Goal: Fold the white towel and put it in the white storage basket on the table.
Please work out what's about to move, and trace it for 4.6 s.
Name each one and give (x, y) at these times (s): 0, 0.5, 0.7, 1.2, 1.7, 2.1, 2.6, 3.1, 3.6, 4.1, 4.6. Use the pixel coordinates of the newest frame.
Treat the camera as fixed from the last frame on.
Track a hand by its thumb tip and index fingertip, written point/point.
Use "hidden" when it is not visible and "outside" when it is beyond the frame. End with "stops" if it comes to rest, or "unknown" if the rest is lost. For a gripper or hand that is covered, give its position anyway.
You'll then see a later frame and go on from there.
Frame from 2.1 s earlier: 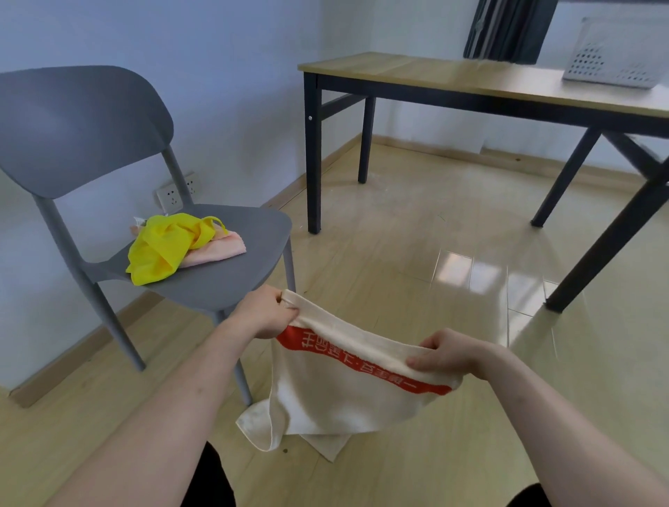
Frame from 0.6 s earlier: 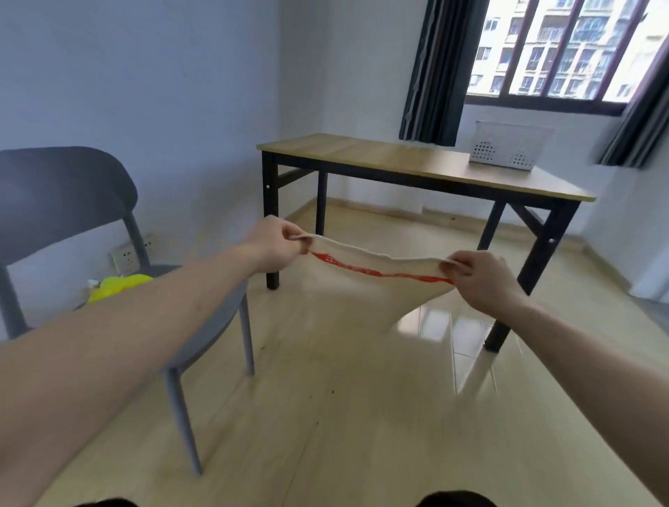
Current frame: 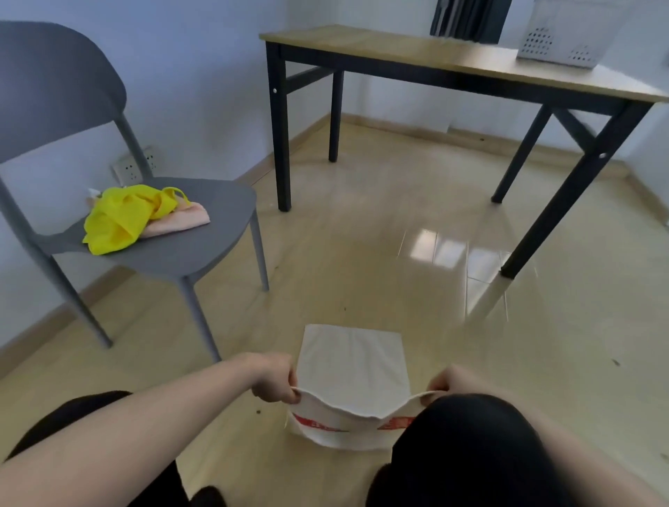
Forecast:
white towel with red stripe: (352, 387) (359, 412) (356, 400) (352, 393) (353, 402) (352, 397) (350, 357) (351, 373) (350, 377) (354, 378) (341, 383)
left hand: (294, 398)/(279, 396) (301, 372)/(295, 383) (304, 353)/(304, 359) (300, 338)/(302, 341) (310, 348)/(309, 333) (314, 332)/(314, 331) (309, 327)/(315, 324) (310, 381)/(312, 375) (348, 410)/(360, 384) (327, 400)/(333, 384) (307, 382)/(311, 379)
right hand: (424, 406)/(432, 412) (417, 379)/(416, 385) (410, 361)/(409, 369) (394, 341)/(391, 346) (389, 357)/(393, 343) (395, 346)/(394, 347) (399, 354)/(396, 348) (390, 408)/(387, 401) (391, 386)/(404, 392) (379, 364)/(383, 360) (333, 380)/(336, 370)

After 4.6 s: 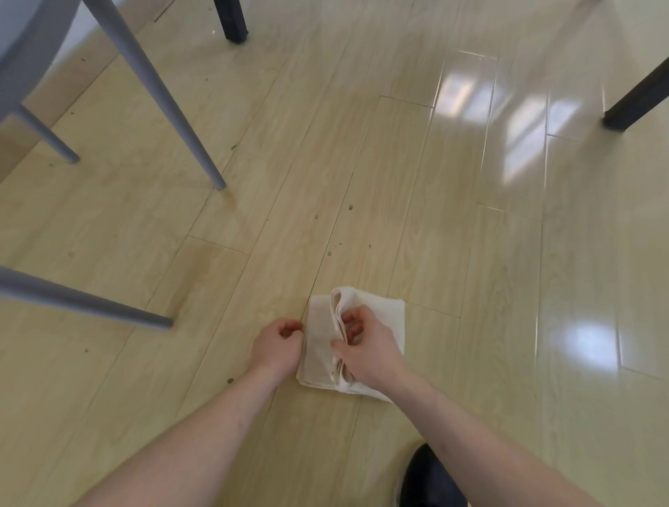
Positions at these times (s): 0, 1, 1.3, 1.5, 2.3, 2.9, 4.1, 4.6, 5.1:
white towel with red stripe: (350, 337) (364, 329) (366, 345) (363, 350) (343, 374) hidden hidden hidden hidden
left hand: (297, 334)/(303, 327) (323, 313)/(336, 298) (310, 349)/(333, 335) (334, 368)/(338, 351) (305, 351)/(299, 348) unknown
right hand: (336, 340)/(341, 320) (399, 308)/(397, 296) (401, 358)/(398, 343) (389, 373)/(391, 362) (376, 350)/(383, 325) unknown

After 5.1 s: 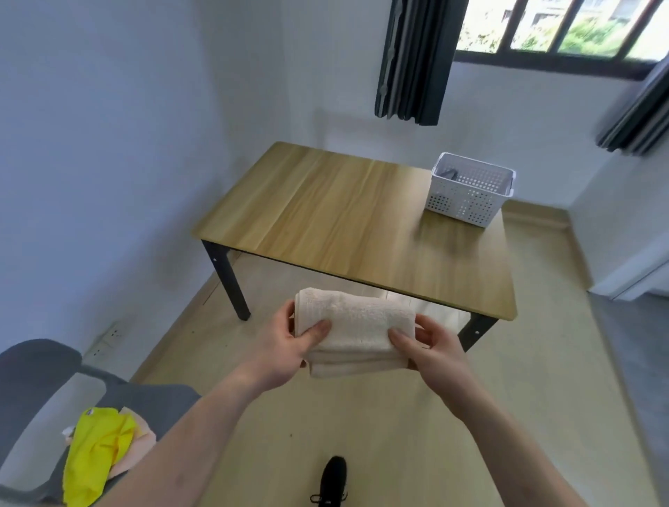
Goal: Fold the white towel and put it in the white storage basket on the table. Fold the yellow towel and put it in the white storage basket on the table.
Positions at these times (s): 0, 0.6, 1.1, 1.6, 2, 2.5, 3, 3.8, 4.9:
white towel with red stripe: (355, 331) (501, 186) (534, 148) (519, 137) (509, 146) (498, 173) (503, 165) (530, 156) hidden
left hand: (329, 318)/(320, 304) (473, 189)/(460, 185) (494, 174)/(479, 171) (499, 160)/(484, 161) (487, 171)/(471, 173) (478, 197)/(470, 196) (477, 191)/(473, 192) (443, 243)/(435, 239) (187, 427)/(169, 422)
right hand: (390, 331)/(394, 316) (520, 202)/(521, 196) (525, 171)/(519, 164) (522, 144)/(514, 140) (504, 150)/(497, 150) (494, 183)/(489, 187) (497, 176)/(495, 177) (452, 209)/(435, 201) (226, 348)/(205, 339)

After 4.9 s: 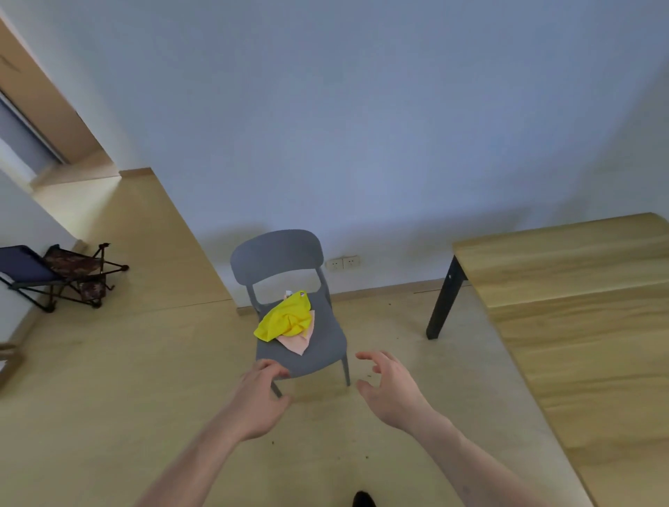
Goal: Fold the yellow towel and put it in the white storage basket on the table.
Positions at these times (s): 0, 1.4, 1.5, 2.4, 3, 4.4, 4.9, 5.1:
yellow towel: (285, 317) (284, 313) (282, 307) (319, 430) (340, 436) (268, 504) (276, 476) (276, 463)
left hand: (290, 394)/(290, 375) (269, 332)/(271, 325) (270, 316)/(273, 312) (323, 410)/(325, 408) (339, 420)/(345, 421) (269, 473)/(288, 463) (280, 475)/(279, 473) (285, 455)/(287, 460)
right hand: (360, 380)/(358, 352) (285, 352)/(292, 341) (285, 357)/(292, 345) (295, 444)/(302, 429) (344, 448)/(340, 442) (274, 485)/(284, 480) (263, 488)/(276, 478) (270, 479)/(280, 474)

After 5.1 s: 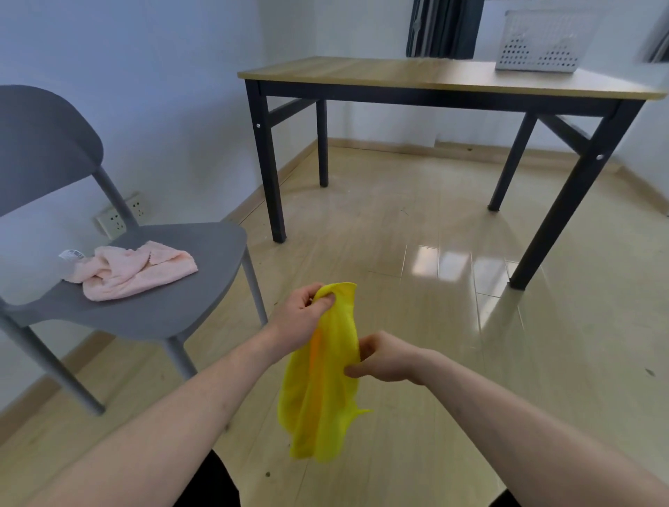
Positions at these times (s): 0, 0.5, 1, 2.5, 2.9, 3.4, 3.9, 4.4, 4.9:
yellow towel: (322, 374) (351, 365) (343, 361) (378, 434) (377, 428) (377, 430) (384, 425) (355, 424) (360, 433)
left hand: (332, 293)/(338, 302) (302, 306)/(299, 316) (293, 302)/(297, 312) (328, 426)/(327, 428) (322, 406)/(325, 404) (331, 432)/(335, 416) (333, 430)/(337, 421) (312, 423)/(317, 413) (339, 410)/(326, 389)
right hand: (344, 369)/(343, 360) (362, 350)/(368, 340) (403, 324)/(400, 327) (429, 425)/(427, 427) (422, 393)/(417, 387) (413, 418)/(431, 411) (421, 405)/(422, 401) (348, 412)/(349, 400) (376, 409)/(386, 395)

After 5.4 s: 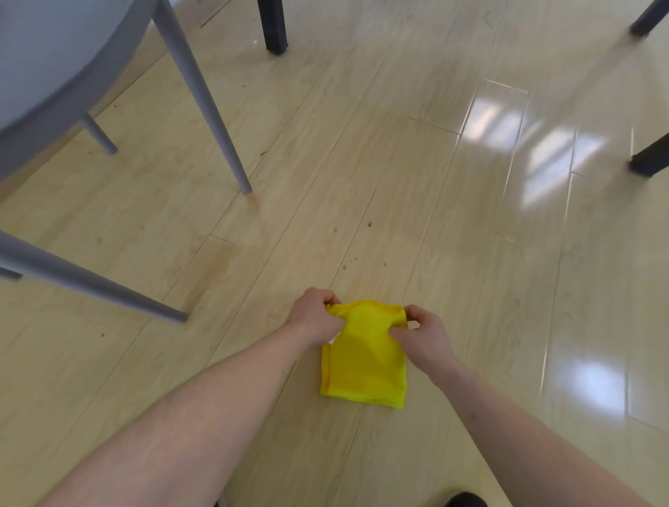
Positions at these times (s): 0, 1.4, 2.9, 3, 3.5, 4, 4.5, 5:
yellow towel: (365, 353) (375, 337) outside hidden hidden hidden hidden hidden
right hand: (395, 329)/(390, 318) (407, 340)/(415, 323) outside unknown

